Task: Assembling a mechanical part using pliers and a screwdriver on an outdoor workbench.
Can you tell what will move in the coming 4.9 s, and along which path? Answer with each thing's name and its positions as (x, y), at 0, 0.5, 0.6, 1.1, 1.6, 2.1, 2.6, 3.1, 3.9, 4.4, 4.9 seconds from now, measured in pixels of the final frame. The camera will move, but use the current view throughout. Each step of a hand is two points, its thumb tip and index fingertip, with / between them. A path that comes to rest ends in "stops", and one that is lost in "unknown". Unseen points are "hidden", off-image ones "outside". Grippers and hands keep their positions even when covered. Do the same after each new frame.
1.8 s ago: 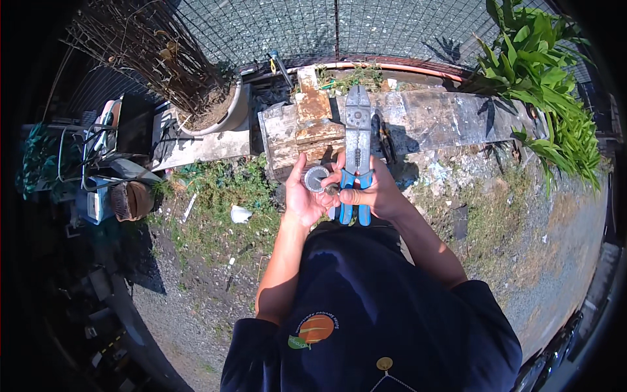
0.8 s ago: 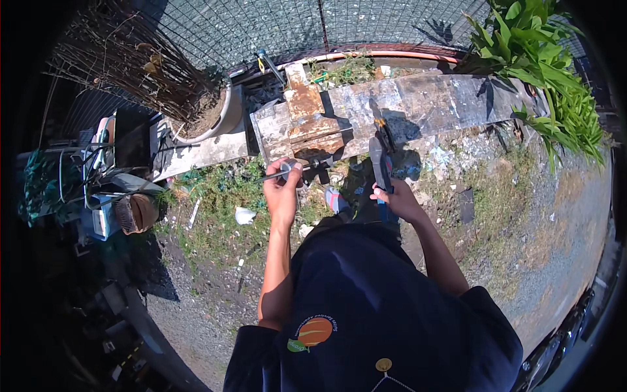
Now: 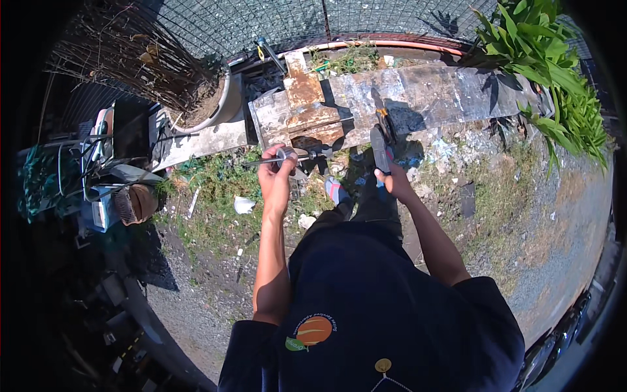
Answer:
blue-handled crimping pliers: (380, 155) (363, 134) (362, 133) (365, 126) (373, 121) stops
motor rotor with shaft: (284, 158) (284, 123) (281, 125) (280, 122) (299, 117) (296, 127) stops
metal vise handle: hidden (306, 164) (306, 164) (306, 164) (306, 164) (311, 162) (358, 156) (361, 154) (338, 164) (329, 167) (329, 167)
left hand: (291, 156)/(287, 148) (292, 129)/(280, 115) (290, 131)/(278, 117) (287, 126)/(277, 112) (305, 128)/(296, 108) (297, 142)/(290, 119) stops
right hand: (376, 174)/(377, 174) (358, 146)/(358, 145) (357, 145)/(358, 139) (368, 146)/(367, 133) (330, 171)/(330, 156) (305, 177)/(303, 166) (328, 175)/(329, 173) (358, 181)/(365, 160) (328, 190)/(345, 166) (318, 193)/(334, 165) (324, 192)/(334, 172)

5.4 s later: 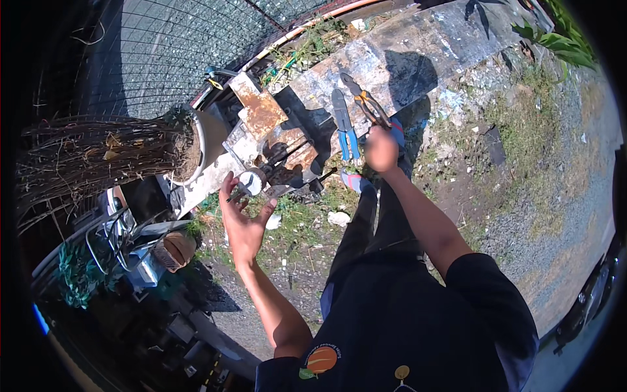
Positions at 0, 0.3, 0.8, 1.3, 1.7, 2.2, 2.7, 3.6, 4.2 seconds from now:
blue-handled crimping pliers: (344, 122) (344, 122) (339, 121) (367, 130) (336, 218) (301, 226) (295, 210) (292, 204) (291, 207)
orange and black pliers: (364, 99) (358, 97) (383, 115) (393, 122) (345, 242) (311, 241) (338, 229) (288, 213) (290, 209)
left hand: (268, 195)/(237, 176) (297, 215)/(285, 211) (362, 141)/(362, 143) (381, 147)/(384, 143) (360, 214)/(358, 208) (328, 218)/(326, 211) (322, 206)/(320, 201) (318, 203)/(317, 201) (318, 201)/(318, 203)
right hand: (365, 143)/(370, 135) (366, 110)/(373, 104) (399, 142)/(401, 129) (404, 157)/(405, 147) (365, 227)/(360, 210) (347, 221)/(339, 204) (372, 208)/(374, 190) (324, 187)/(323, 172) (317, 192)/(318, 173)

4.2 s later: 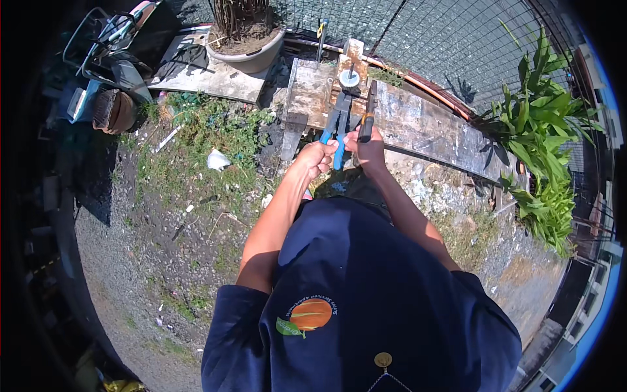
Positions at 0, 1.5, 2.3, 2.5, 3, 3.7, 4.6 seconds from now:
orange and black pliers: (368, 113) (364, 122) (392, 127) (379, 122) (455, 128) (411, 80) (365, 44)
left hand: (340, 145)/(338, 147) (339, 145)/(334, 152) (341, 144)/(339, 150) (345, 143)/(344, 148) (344, 144)/(341, 152) (344, 147)/(339, 156) (357, 150)/(335, 138)
right hand: (347, 138)/(357, 129) (370, 143)/(379, 131) (378, 131)/(382, 117) (381, 137)/(388, 126) (418, 103)/(437, 102) (384, 92)/(395, 86) (358, 68)/(363, 56)

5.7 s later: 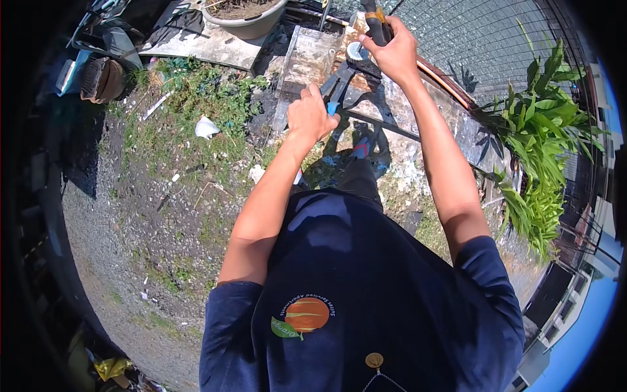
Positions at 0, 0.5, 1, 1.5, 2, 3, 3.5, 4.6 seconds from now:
blue-handled crimping pliers: (337, 86) (338, 86) (334, 93) (335, 94) (339, 100) (338, 94) (343, 94) (397, 110)
orange and black pliers: (374, 17) (381, 18) (362, 90) (364, 89) (370, 102) (385, 105) stops
motor rotor with shaft: (358, 53) (361, 53) (368, 55) (368, 55) (368, 55) (368, 55) (380, 55) (470, 114)
left hand: (330, 113)/(311, 96) (333, 112)/(311, 97) (330, 116)/(311, 98) (330, 115)/(311, 98) (328, 120)/(310, 103) (333, 125)/(314, 108) (335, 122)/(317, 103) (394, 114)/(389, 114)
right hand: (366, 38)/(378, 24) (372, 38)/(386, 22) (368, 111)/(372, 92) (375, 114)/(382, 100) (374, 117)/(380, 104) (383, 102)/(389, 89) (367, 66)/(369, 53) (449, 115)/(452, 116)

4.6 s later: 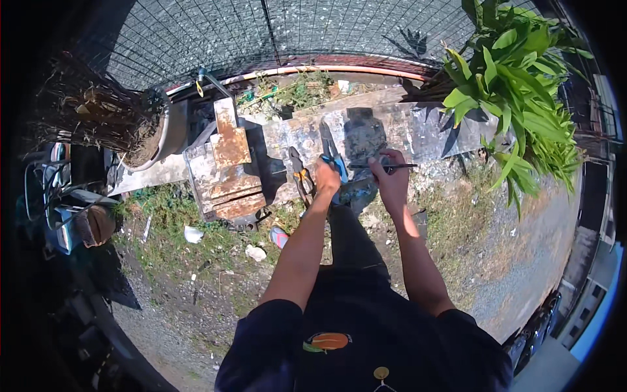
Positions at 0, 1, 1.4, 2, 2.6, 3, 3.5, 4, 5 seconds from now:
motor rotor with shaft: (387, 165) (325, 211) (310, 227) (287, 258) (308, 249) (323, 241) (340, 227) (320, 209) (261, 224)
metal vise handle: hidden hidden hidden hidden (243, 226) (273, 218) (279, 219) (259, 231) (286, 221)
left hand: (330, 164)/(325, 165) (304, 229)/(316, 221) (290, 242)/(300, 232) (290, 242)/(298, 240) (242, 220)/(255, 220) (260, 211)/(269, 205) (277, 211)/(285, 206) (255, 238)/(256, 240) (290, 224)/(288, 219)
right hand: (372, 162)/(379, 156) (338, 177)/(326, 184) (330, 190)/(319, 194) (306, 231)/(302, 223) (304, 251)/(311, 238) (328, 246)/(335, 236) (346, 237)/(348, 220) (324, 215)/(326, 199) (282, 230)/(279, 216)

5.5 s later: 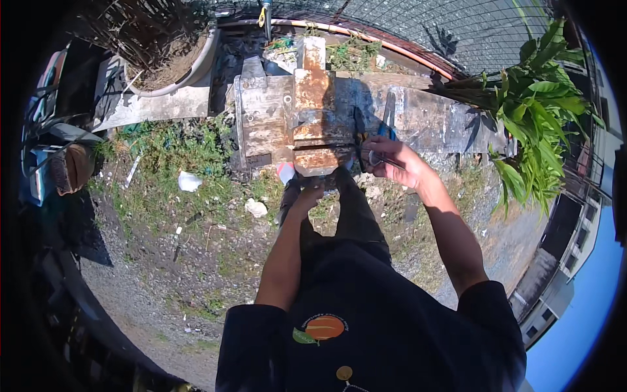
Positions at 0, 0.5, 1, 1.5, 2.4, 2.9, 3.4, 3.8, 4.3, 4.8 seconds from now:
motor rotor with shaft: (374, 157) (358, 147) (349, 146) (459, 167) (395, 252) (402, 275) (401, 236) hidden hidden hidden
left hand: (324, 182)/(325, 183) (297, 201)/(297, 198) (329, 175)/(330, 172) (310, 184)/(312, 183) (334, 142)/(330, 136) (352, 136)/(350, 129) (407, 150)/(403, 150) (378, 178)/(380, 176) stops
right hand: (373, 146)/(367, 143) (361, 138)/(352, 134) (337, 156)/(341, 135) (426, 165)/(442, 152) (400, 245)/(397, 244) (402, 270)/(397, 272) (402, 232)/(399, 232) (379, 215)/(377, 215) stops

